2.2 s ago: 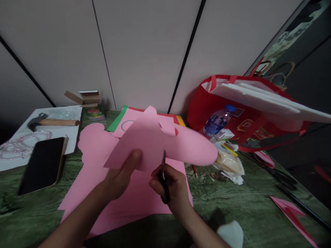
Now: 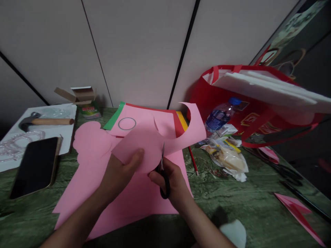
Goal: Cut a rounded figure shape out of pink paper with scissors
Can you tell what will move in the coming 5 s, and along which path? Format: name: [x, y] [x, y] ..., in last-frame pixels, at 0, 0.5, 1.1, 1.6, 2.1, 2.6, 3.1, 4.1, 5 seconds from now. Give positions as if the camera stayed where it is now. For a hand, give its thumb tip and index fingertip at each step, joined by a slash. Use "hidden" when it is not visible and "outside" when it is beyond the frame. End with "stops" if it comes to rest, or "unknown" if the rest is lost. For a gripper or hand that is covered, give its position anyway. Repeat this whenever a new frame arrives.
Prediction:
left hand: [142, 148]/[141, 147] [142, 147]/[141, 147] [140, 147]/[140, 149] [139, 147]/[137, 148] [147, 149]/[146, 171] [152, 162]/[150, 174] [154, 162]/[148, 178] [151, 162]/[146, 180] [149, 160]/[141, 177]
right hand: [147, 173]/[151, 169] [147, 174]/[152, 173] [147, 174]/[153, 176] [148, 175]/[153, 177] [148, 173]/[153, 179] [146, 176]/[153, 174] [148, 173]/[154, 175] [147, 175]/[154, 177] [149, 174]/[154, 180]

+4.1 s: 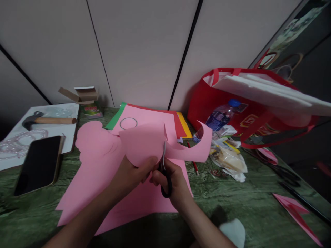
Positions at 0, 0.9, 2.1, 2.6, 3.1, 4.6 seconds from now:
left hand: [153, 160]/[149, 177] [151, 158]/[144, 175] [154, 161]/[153, 173] [157, 160]/[157, 171] [157, 161]/[157, 175] [155, 160]/[153, 178]

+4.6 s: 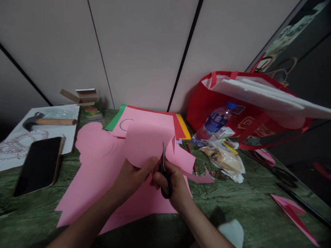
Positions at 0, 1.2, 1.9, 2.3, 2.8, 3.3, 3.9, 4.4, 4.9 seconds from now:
left hand: [154, 160]/[152, 178] [155, 161]/[157, 165] [156, 160]/[156, 165] [158, 161]/[156, 173] [158, 161]/[156, 174] stops

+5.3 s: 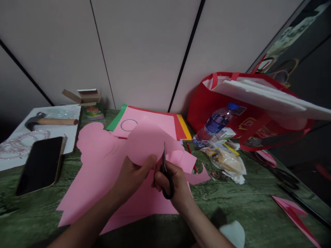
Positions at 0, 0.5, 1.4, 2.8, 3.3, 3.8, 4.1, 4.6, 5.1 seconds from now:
rounded pink paper cutout: [147, 143] [145, 146] [148, 147] [147, 143] [147, 142] [146, 142] [141, 146] [139, 146] [146, 149]
left hand: [155, 158]/[156, 176] [157, 159]/[154, 174] [159, 161]/[157, 170] [154, 160]/[150, 171] [153, 157]/[147, 172] [153, 152]/[152, 170] [153, 155]/[151, 162] [151, 154]/[152, 153] [154, 160]/[159, 164]
right hand: [152, 173]/[157, 180] [149, 176]/[154, 176] [149, 175]/[156, 176] [152, 173]/[156, 175] [153, 174]/[157, 175] [151, 175]/[156, 178] [150, 180]/[154, 183] [150, 181]/[152, 181] [149, 177]/[158, 172]

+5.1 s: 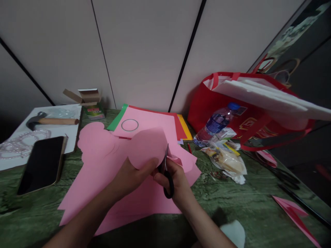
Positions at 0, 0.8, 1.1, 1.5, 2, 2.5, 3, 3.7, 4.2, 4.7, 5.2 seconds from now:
left hand: [155, 159]/[160, 163] [155, 160]/[158, 165] [155, 160]/[156, 169] [155, 160]/[156, 172] [156, 158]/[158, 171] [155, 157]/[157, 169] [153, 155]/[156, 162] [156, 156]/[154, 167] [158, 158]/[159, 162] [158, 158]/[157, 166] [158, 158]/[157, 174]
right hand: [150, 177]/[159, 171] [151, 175]/[155, 171] [152, 172]/[156, 174] [153, 174]/[157, 174] [154, 174]/[158, 174] [154, 174]/[158, 176] [154, 173]/[159, 177] [149, 177]/[155, 177] [150, 177]/[157, 171] stops

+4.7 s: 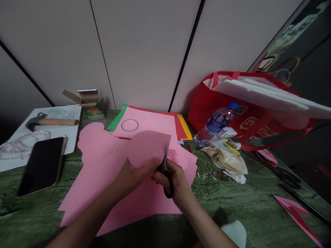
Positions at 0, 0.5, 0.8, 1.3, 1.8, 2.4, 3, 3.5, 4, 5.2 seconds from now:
left hand: [158, 159]/[157, 166] [158, 159]/[157, 174] [157, 158]/[157, 171] [157, 157]/[156, 170] [155, 156]/[157, 167] [153, 151]/[156, 156] [153, 153]/[153, 157] [156, 159]/[157, 167] [155, 159]/[157, 165] [154, 156]/[156, 164]
right hand: [151, 176]/[156, 172] [152, 174]/[156, 173] [153, 174]/[157, 173] [153, 174]/[158, 174] [153, 174]/[158, 175] [153, 173]/[158, 176] [148, 178]/[153, 178] [150, 179]/[157, 173] [150, 178]/[157, 173] [151, 176]/[156, 176]

